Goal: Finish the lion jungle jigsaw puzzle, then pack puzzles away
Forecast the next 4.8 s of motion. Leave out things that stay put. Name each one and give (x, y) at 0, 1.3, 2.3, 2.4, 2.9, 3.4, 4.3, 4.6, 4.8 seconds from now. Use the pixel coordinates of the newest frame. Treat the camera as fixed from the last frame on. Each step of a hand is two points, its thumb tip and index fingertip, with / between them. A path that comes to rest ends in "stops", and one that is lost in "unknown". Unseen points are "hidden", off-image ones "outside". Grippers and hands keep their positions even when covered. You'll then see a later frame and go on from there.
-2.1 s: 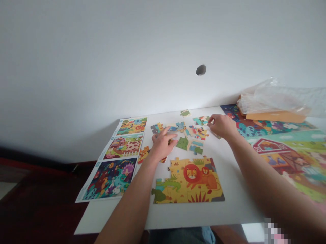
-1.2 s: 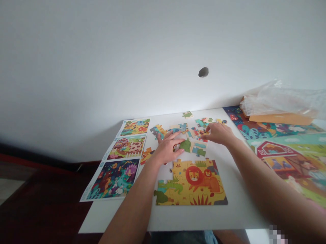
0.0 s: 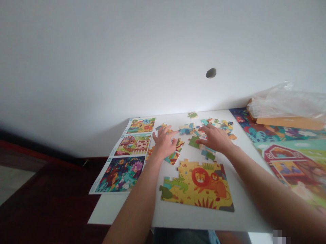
partly assembled lion puzzle: (200, 185) (202, 181) (207, 184) stops
striped tree trunk puzzle piece: (179, 145) (180, 143) (181, 142) (181, 141) (181, 140) (181, 140) (183, 140) (183, 139) (181, 137)
teal and red puzzle piece: (172, 158) (172, 158) (172, 158) (172, 158) (172, 158) (172, 158) (181, 153) (180, 149) (179, 147)
left hand: (175, 140)/(178, 133) (180, 144)/(178, 139) (181, 144)/(183, 138) (181, 143)/(182, 137) (167, 146)/(172, 134) (174, 146)/(176, 134) (177, 147)/(183, 137) (177, 142)/(180, 136) (176, 140)/(177, 135)
right hand: (196, 140)/(199, 130) (193, 170)/(184, 156) (194, 166)/(185, 157) (194, 161)/(188, 154) (195, 147)/(195, 145) (192, 145)/(188, 142) (189, 151)/(188, 150) (191, 147)/(190, 144) (192, 145)/(190, 141)

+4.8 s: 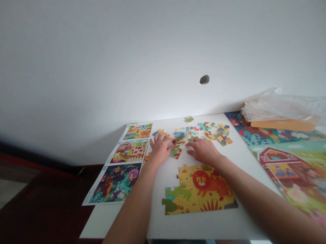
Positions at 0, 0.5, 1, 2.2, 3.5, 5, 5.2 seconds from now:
striped tree trunk puzzle piece: (179, 142) (180, 144) (181, 145) (181, 142) (206, 159) stops
teal and red puzzle piece: (176, 152) (176, 155) hidden hidden (169, 156) stops
light blue and green puzzle piece: hidden hidden (207, 154) hidden (204, 143) (202, 141) (202, 138)
left hand: (173, 145)/(174, 140) (175, 149)/(176, 142) (176, 152)/(179, 143) (180, 146)/(178, 141) (199, 181)/(204, 183) (198, 180)/(205, 174) (197, 179)/(203, 175)
right hand: (189, 150)/(187, 146) (192, 145)/(190, 144) (207, 134)/(204, 134) (192, 143)/(192, 142) (208, 154)/(205, 152) (202, 147)/(200, 143) (202, 142)/(199, 138)

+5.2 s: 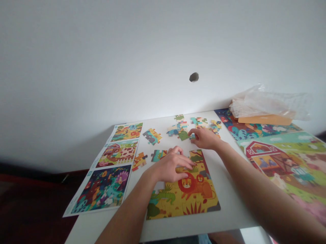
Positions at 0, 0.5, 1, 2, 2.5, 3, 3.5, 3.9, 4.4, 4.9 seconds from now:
green treetop puzzle piece: (183, 136) (183, 136) (183, 136) (183, 136) (183, 136) (183, 136) (175, 140) (176, 142) (179, 143) (190, 141)
light blue and green puzzle piece: (193, 136) (195, 138) (192, 139) (191, 143) (186, 143) (189, 140) hidden hidden hidden (197, 135)
teal and white puzzle piece: (196, 121) (196, 121) (196, 121) (196, 121) (196, 121) (196, 121) (196, 121) (200, 116) stops
left hand: (189, 177)/(194, 172) (188, 175)/(192, 171) (188, 174)/(192, 171) (188, 173)/(192, 170) (176, 151)/(181, 150) (160, 143)/(158, 146) (171, 150)/(172, 143) (178, 154)/(180, 149) (176, 152)/(178, 140) (185, 161)/(187, 153)
right hand: (193, 140)/(190, 136) (195, 139)/(193, 135) (192, 140)/(193, 135) (190, 143)/(188, 137) (188, 140)/(187, 135) (193, 135)/(191, 133) (188, 143)/(181, 142) (190, 138)/(188, 134) (183, 144)/(182, 138) (195, 138)/(191, 133)

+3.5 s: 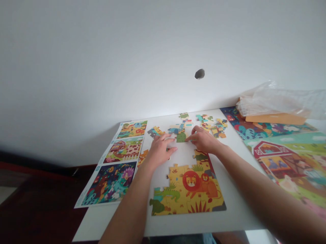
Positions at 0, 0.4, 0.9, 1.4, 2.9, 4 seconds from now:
green treetop puzzle piece: (181, 138) (183, 140) (186, 141) (195, 139) (199, 141) (201, 143)
left hand: (176, 148)/(176, 141) (183, 152)/(185, 147) (181, 150)/(183, 138) (189, 160)/(192, 151) (194, 170)/(199, 159) (194, 171)/(199, 160)
right hand: (193, 142)/(185, 140) (195, 136)/(193, 133) (188, 142)/(187, 136) (200, 136)/(196, 132) (198, 144)/(199, 135) (199, 135)/(199, 137)

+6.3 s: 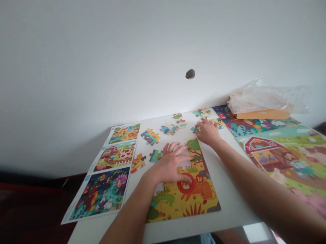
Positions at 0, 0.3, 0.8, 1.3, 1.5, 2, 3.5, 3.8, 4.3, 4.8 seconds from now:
light blue and green puzzle piece: (196, 129) (190, 130) (190, 129) (184, 132) (181, 135) (181, 134) (172, 141) stops
yellow and purple puzzle piece: hidden hidden hidden hidden hidden hidden (198, 122) (197, 124) (178, 138) (174, 138)
left hand: (193, 185)/(195, 160) (194, 186)/(195, 159) (195, 186)/(196, 160) (188, 160)/(187, 149) (181, 153)/(179, 143) (166, 148)/(170, 142) (169, 147)/(173, 143) (172, 145)/(174, 141) (175, 142)/(176, 148) (171, 142)/(172, 135)
right hand: (197, 130)/(196, 127) (192, 133)/(190, 129) (202, 128)/(205, 124) (189, 134)/(186, 132) (187, 137)/(181, 132) (202, 127)/(199, 123) (199, 126)/(199, 119) (200, 119)/(199, 118) (183, 130)/(182, 129) (181, 139)/(184, 130)

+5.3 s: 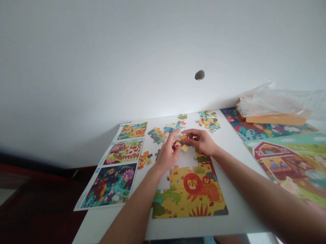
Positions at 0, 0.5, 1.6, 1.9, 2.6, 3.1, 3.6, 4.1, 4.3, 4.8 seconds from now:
teal and red puzzle piece: (163, 155) (163, 155) (163, 155) (163, 155) (175, 146) (176, 142) stops
light blue and green puzzle piece: (178, 141) (178, 141) (179, 140) (182, 139) (182, 139) (185, 136) stops
orange and yellow puzzle piece: (145, 159) (145, 159) (147, 161) (145, 160) (160, 150) (160, 151) (161, 151) (163, 158) (164, 156) (166, 155)
yellow and purple puzzle piece: (184, 142) (181, 135) (195, 127) stops
left hand: (181, 146)/(180, 131) (172, 136)/(173, 135) (148, 146)/(150, 140) (148, 150)/(145, 144) (163, 145)/(158, 142) (161, 142)/(157, 145) (166, 151)/(160, 149) (167, 149)/(159, 153) (166, 148)/(160, 150) (164, 146)/(159, 153)
right hand: (186, 141)/(182, 133) (188, 135)/(187, 137) (186, 145)/(181, 141) (187, 143)/(184, 140) (179, 153)/(175, 146) (180, 148)/(180, 144) (188, 136)/(186, 137) (187, 139)/(184, 141) (185, 152)/(182, 153) (186, 166)/(180, 166)

